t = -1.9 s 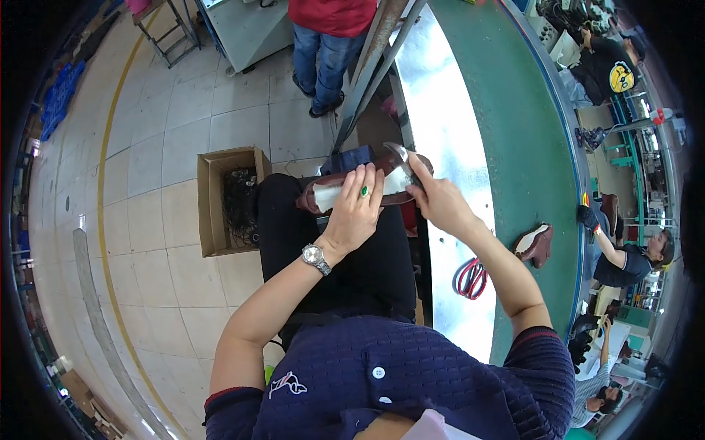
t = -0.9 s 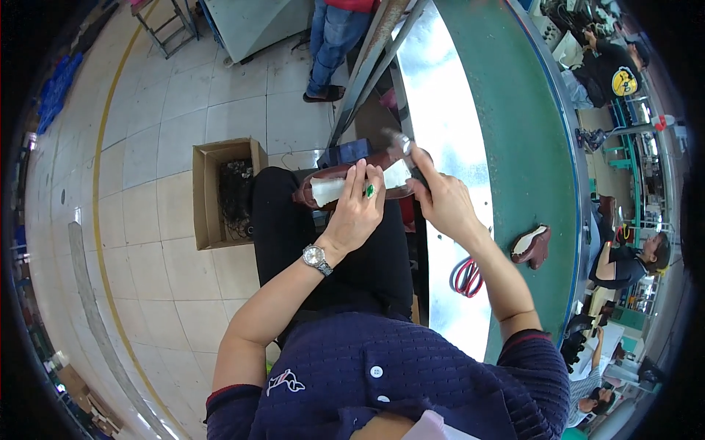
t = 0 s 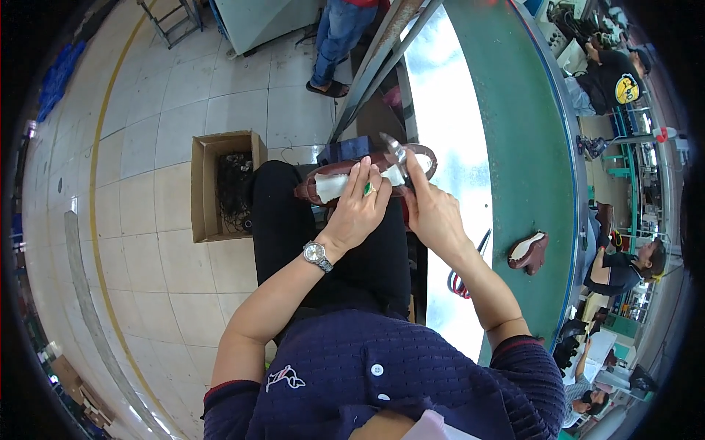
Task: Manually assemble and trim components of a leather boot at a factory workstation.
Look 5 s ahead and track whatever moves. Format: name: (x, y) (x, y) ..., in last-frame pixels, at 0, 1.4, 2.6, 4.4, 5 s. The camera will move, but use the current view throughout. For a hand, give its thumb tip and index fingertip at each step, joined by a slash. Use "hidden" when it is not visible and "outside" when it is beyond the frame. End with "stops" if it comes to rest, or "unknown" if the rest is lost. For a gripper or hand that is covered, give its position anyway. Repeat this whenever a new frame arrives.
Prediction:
brown leather boot: (363, 178) (359, 198) (329, 241) stops
green-handled lasting pliers: (401, 163) (403, 166) (377, 286) (369, 284) (366, 289)
left hand: (379, 195)/(381, 174) (334, 211)/(305, 132) (325, 214)/(335, 202) (316, 203)/(322, 212) (322, 207)/(323, 214)
right hand: (407, 191)/(410, 148) (407, 188)/(411, 150) (365, 274)/(362, 293) (340, 278)/(379, 302) (346, 282)/(367, 308)

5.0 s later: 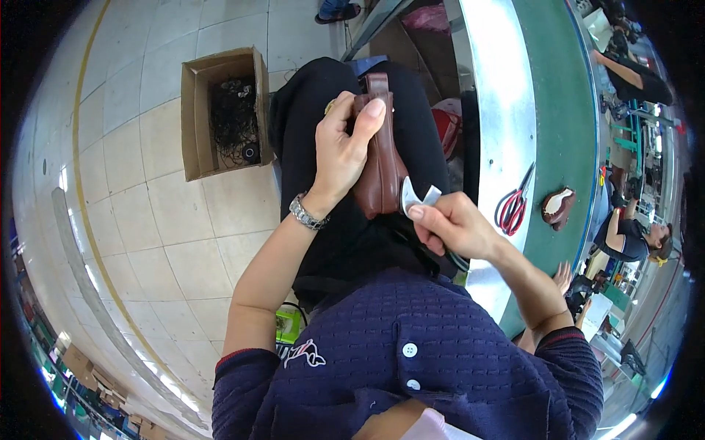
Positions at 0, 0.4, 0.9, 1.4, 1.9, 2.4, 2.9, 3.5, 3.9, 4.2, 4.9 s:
brown leather boot: (379, 154) (373, 157) (366, 155) (376, 156) (368, 158) (373, 156) (377, 158) (375, 158) (385, 150) (404, 154) (393, 169)
green-handled lasting pliers: (432, 220) (439, 204) (426, 216) (439, 210) (440, 188) (421, 212) (436, 200) (428, 212) (488, 157) (495, 156) (503, 166)
left hand: (382, 104)/(374, 117) (379, 105)/(367, 128) (375, 102)/(360, 125) (378, 108)/(367, 125) (376, 109)/(362, 129) (376, 100)/(375, 117) (364, 104)/(381, 112) (366, 101)/(377, 118) (376, 102)/(393, 105) (415, 110)/(409, 100) (399, 127)/(383, 135)
right hand: (409, 210)/(428, 245) (404, 192)/(452, 231) (385, 201)/(430, 244) (416, 190)/(443, 235) (392, 189)/(452, 211) (395, 193)/(414, 235) (402, 179)/(446, 225) (395, 190)/(427, 236) (477, 145)/(478, 158) (497, 152)/(498, 133) (397, 190)/(420, 186)

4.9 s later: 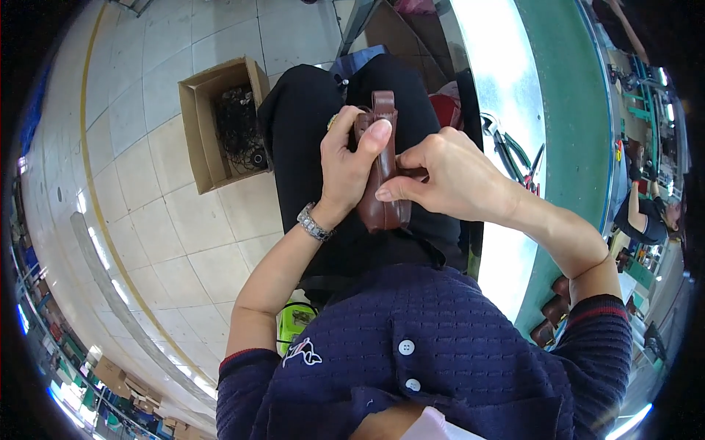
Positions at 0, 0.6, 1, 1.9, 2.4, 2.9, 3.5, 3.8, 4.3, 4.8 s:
brown leather boot: (382, 170) (384, 156) (387, 149) (301, 97) (329, 91) (296, 105) (298, 109) (267, 106) (382, 163) (395, 193)
left hand: (383, 127)/(372, 135) (384, 107)/(381, 106) (361, 97)/(385, 92) (226, 56)/outside (296, 31)/outside (256, 53)/(281, 14) (249, 56)/(275, 16) (182, 74)/(244, 10) (350, 110)/(378, 95) (402, 166)/(377, 122)
right hand: (385, 192)/(413, 185) (388, 196)/(411, 174) (383, 219)/(410, 142) (360, 212)/(346, 73) outside (328, 150)/outside (303, 181)/(297, 3) (343, 251)/(302, 48) (420, 210)/(413, 114) (401, 228)/(394, 140)

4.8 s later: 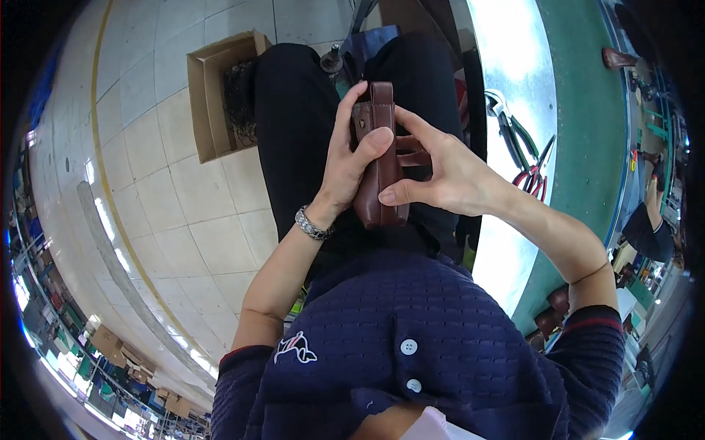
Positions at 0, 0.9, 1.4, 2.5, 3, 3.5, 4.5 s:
brown leather boot: (380, 163) (370, 153) (376, 154) (454, 181) (570, 137) (590, 169) (588, 176)
left hand: (386, 132)/(368, 91) (325, 108)/(345, 84) (324, 96)/(378, 99) (495, 62)/(509, 124) outside/(461, 26) outside/(370, 23) unknown
right hand: (381, 199)/(384, 108) (385, 244)/(397, 133) (393, 245)/(409, 143) (452, 78)/(430, 71) (555, 152)/(544, 137) (569, 183)/(566, 162) (550, 38)/(528, 32)

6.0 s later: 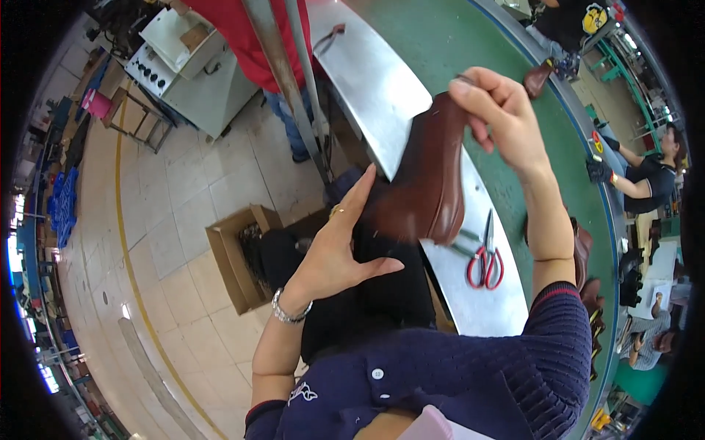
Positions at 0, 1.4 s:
brown leather boot: (424, 181) (333, 265)
left hand: (398, 261)/(372, 171) (316, 246)/(325, 229)
right hand: (452, 84)/(446, 98) (364, 267)/(353, 241)

